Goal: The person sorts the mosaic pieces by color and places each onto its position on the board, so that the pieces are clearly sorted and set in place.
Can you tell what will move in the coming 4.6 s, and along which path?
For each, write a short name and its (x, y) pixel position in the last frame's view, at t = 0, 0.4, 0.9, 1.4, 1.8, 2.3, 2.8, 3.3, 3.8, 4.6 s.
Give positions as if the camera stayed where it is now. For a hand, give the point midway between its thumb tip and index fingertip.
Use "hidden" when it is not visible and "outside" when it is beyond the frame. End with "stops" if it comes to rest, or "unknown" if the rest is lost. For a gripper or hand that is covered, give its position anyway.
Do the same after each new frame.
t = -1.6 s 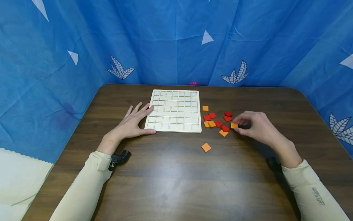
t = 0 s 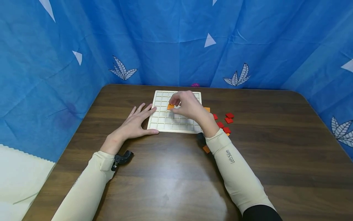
orange square tile: (170, 107) (163, 111) (162, 113) stops
orange square tile: (207, 110) (207, 110) (207, 110) (207, 110) (207, 110) (207, 110) (207, 111) (202, 109) (184, 110) (169, 114)
right hand: (170, 108) (162, 112) (161, 114) (161, 114) (173, 108) (201, 107) (207, 111) (201, 110) (183, 111) (168, 115)

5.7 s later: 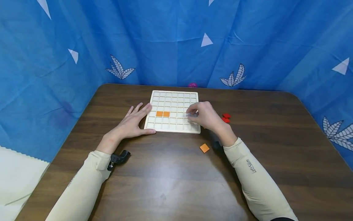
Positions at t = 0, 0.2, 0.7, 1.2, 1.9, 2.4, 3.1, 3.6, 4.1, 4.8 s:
orange square tile: (210, 125) (210, 125) (210, 125) (210, 126) (201, 118) (185, 112) (175, 113) stops
right hand: (187, 117) (196, 118) (207, 122) (211, 127) (200, 120) (182, 114) (174, 115) (172, 116) (184, 115) (206, 123)

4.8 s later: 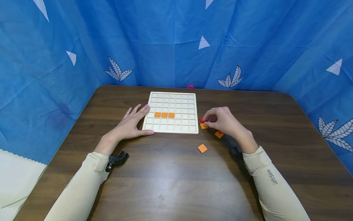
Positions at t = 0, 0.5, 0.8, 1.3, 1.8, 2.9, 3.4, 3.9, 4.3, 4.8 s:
orange square tile: (204, 126) (203, 126) (203, 124) (194, 116) (179, 111) (178, 115) stops
right hand: (204, 124) (201, 127) (201, 125) (192, 118) (177, 112) (177, 116) (188, 124) (201, 135) (202, 143) (201, 151)

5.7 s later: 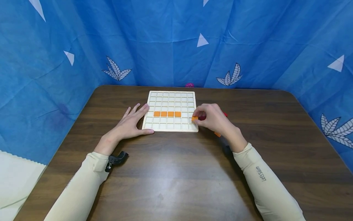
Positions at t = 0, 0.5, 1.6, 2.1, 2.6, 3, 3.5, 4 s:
orange square tile: (195, 118) (186, 113) stops
right hand: (194, 120) (185, 114) (191, 118) (210, 126) (219, 129) (221, 130) (226, 126) (223, 130)

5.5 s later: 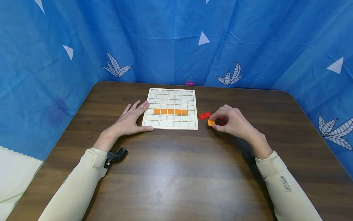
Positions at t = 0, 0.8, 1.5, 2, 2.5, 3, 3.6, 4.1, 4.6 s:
orange square tile: (211, 123) (193, 113) stops
red square tile: (223, 123) (223, 123) (223, 123) (223, 123) (223, 123) (223, 126) (216, 122) (195, 115) (181, 114)
right hand: (212, 124) (192, 114) (196, 111) (221, 113) (228, 121) (225, 127) (217, 123) (195, 116) (179, 116)

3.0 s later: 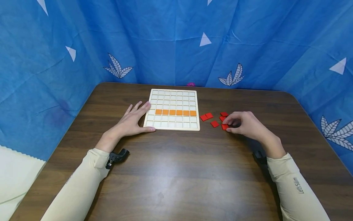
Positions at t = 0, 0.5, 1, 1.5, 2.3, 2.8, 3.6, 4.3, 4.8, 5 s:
red square tile: (225, 126) (218, 123) (197, 116) (182, 115) (158, 117) stops
right hand: (227, 128) (219, 124) (196, 117) (181, 117) (157, 118) (156, 119) (183, 113) (215, 108) (223, 113) (223, 113)

